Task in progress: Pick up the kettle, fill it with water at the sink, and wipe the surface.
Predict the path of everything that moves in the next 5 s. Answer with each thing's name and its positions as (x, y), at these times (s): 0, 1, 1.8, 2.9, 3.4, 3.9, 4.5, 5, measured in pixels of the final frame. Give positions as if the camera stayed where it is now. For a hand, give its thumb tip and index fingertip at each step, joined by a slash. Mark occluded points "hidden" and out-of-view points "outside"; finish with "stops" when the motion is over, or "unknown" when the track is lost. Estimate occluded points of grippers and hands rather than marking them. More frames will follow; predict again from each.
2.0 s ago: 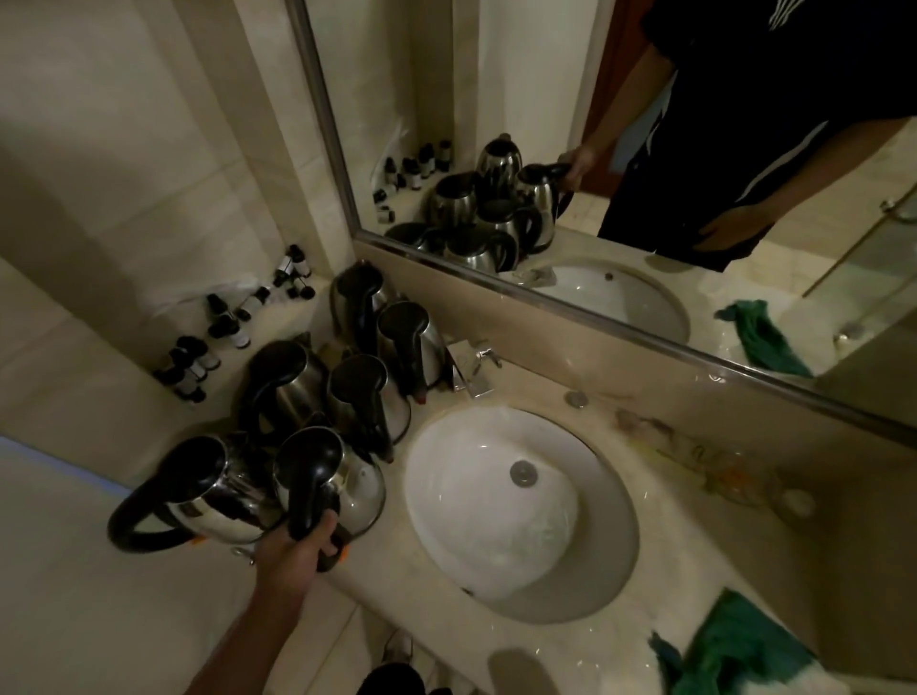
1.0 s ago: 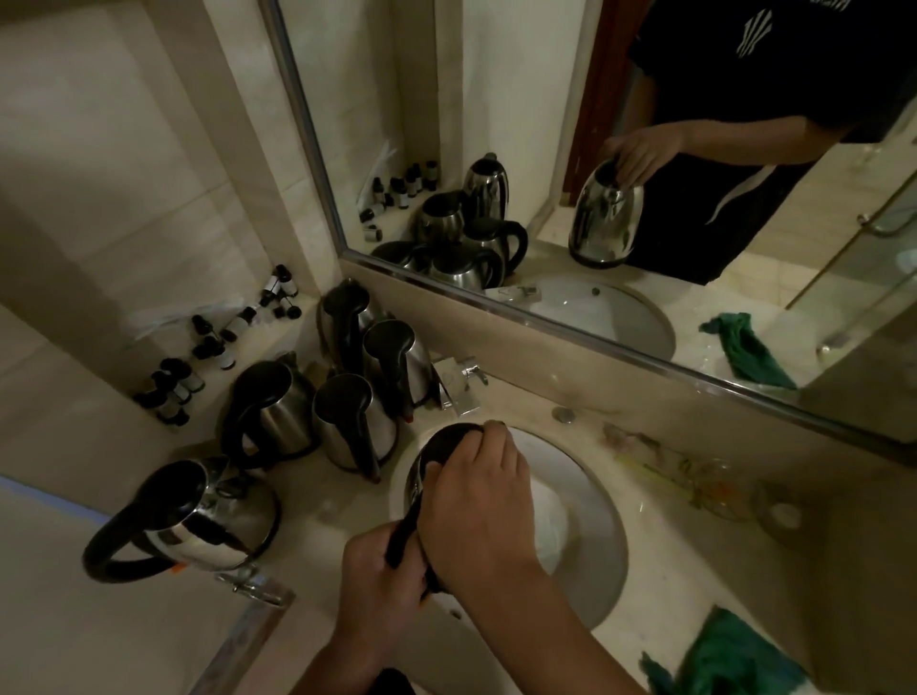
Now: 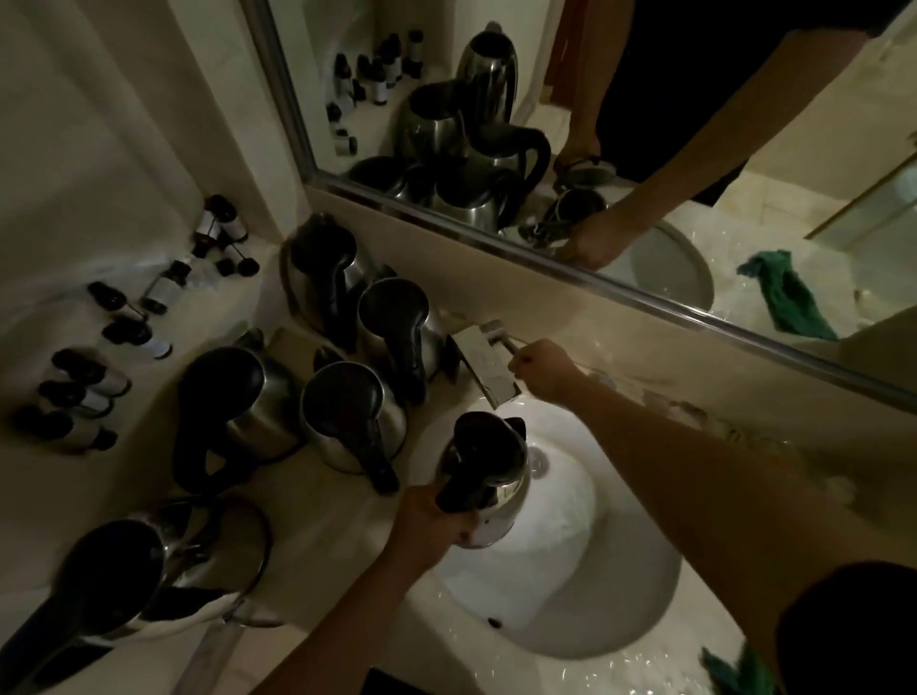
steel electric kettle with black handle: (484, 476) (487, 438) (493, 450) stops
left hand: (475, 527)/(464, 529) (485, 457)/(468, 438) (508, 476)/(479, 430) (506, 475)/(476, 430) (506, 473)/(474, 428) (506, 478)/(475, 433) stops
right hand: (520, 369)/(512, 377) (492, 460)/(524, 402) (493, 479)/(531, 416) (484, 476)/(531, 414) (485, 474)/(529, 411) (487, 477)/(531, 414) (485, 478)/(527, 413) (494, 484)/(528, 419)

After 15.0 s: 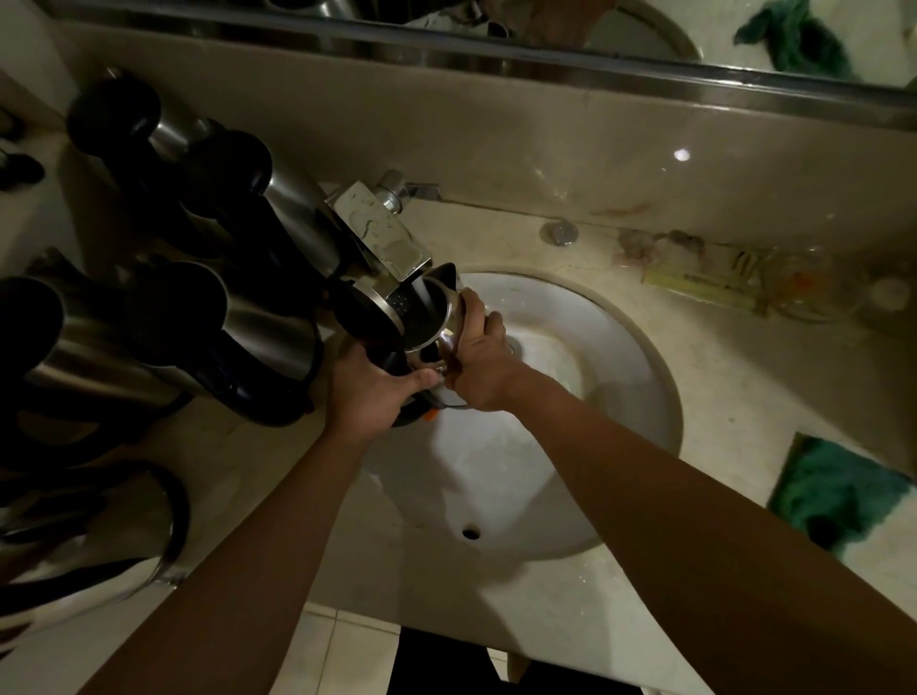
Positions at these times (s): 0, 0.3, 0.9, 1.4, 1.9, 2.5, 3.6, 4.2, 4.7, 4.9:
steel electric kettle with black handle: (423, 331) (425, 333) (432, 338) (442, 347) (442, 366) (474, 399) (452, 411) (429, 416) (407, 427) (403, 427)
green cleaning cloth: (835, 489) (835, 489) (835, 489) (835, 489) (835, 489) (835, 489) (558, 478) (602, 398) (549, 428) (546, 440)
left hand: (438, 375)/(396, 333) (438, 376)/(398, 333) (436, 380)/(404, 343) (442, 385)/(417, 349) (453, 397)/(435, 343) (455, 428)/(435, 349) (437, 451)/(431, 444) (411, 449)/(411, 438) (392, 459)/(387, 450) (383, 458)/(377, 453)
right hand: (440, 385)/(458, 288) (439, 386)/(471, 292) (466, 382)/(473, 298) (435, 211)/(427, 208) (455, 337)/(461, 304) (549, 452)/(572, 374) (581, 447)/(596, 445) (607, 372)/(590, 352) (541, 378)/(569, 381) (550, 384)/(569, 393)

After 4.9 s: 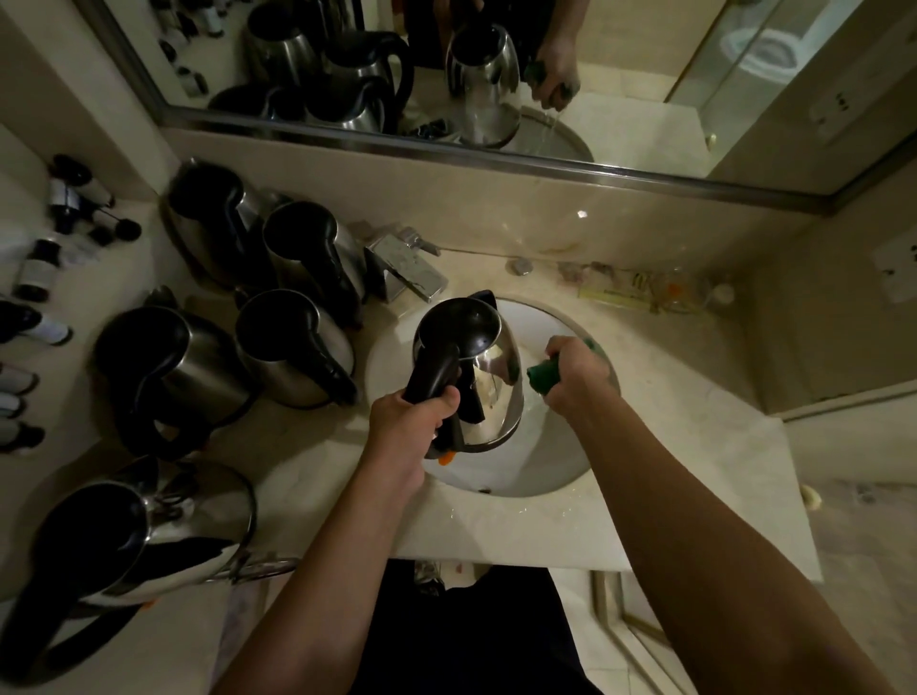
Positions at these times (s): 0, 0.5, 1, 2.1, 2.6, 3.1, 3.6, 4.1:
steel electric kettle with black handle: (467, 373) (461, 351) (459, 348) (474, 303) (525, 237) (514, 253) (513, 274) (499, 295)
green cleaning cloth: (550, 373) (503, 333) (496, 277) (548, 303) (547, 316) (547, 328) (603, 251) (572, 270)
left hand: (457, 393)/(450, 392) (460, 380)/(459, 384) (466, 367)/(446, 389) (440, 333)/(438, 345) (475, 284)/(482, 264) (512, 319)/(507, 295) (506, 328)/(507, 317) (483, 306)/(462, 288)
right hand: (543, 348)/(554, 354) (500, 352)/(515, 299) (474, 355)/(472, 297) (550, 304)/(532, 284) unknown

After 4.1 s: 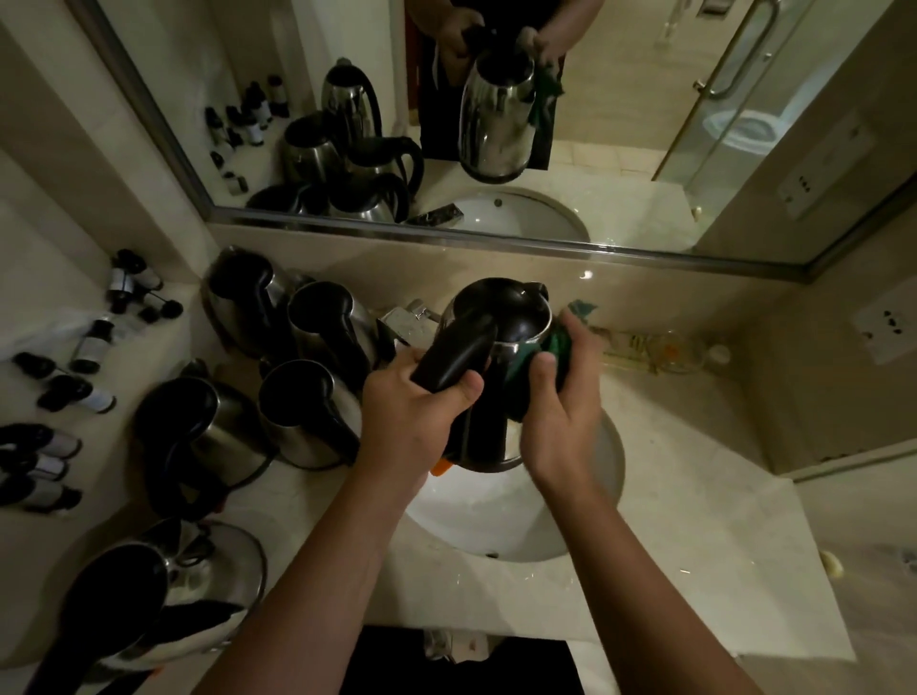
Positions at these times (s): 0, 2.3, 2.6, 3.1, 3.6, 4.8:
steel electric kettle with black handle: (490, 370) (483, 354) (503, 364) (496, 373) (517, 349) (734, 385)
green cleaning cloth: (547, 351) (574, 414) (601, 293) (568, 284) (578, 341) (795, 334)
left hand: (475, 380)/(458, 364) (391, 370)/(370, 390) (442, 388)/(444, 379) (451, 387)/(447, 400) (468, 380)/(466, 394) (713, 409)/(733, 408)
right hand: (549, 349)/(561, 308) (516, 350)/(516, 351) (606, 304)/(597, 257) (573, 300)/(584, 237) (503, 417)/(524, 357) (809, 370)/(791, 340)

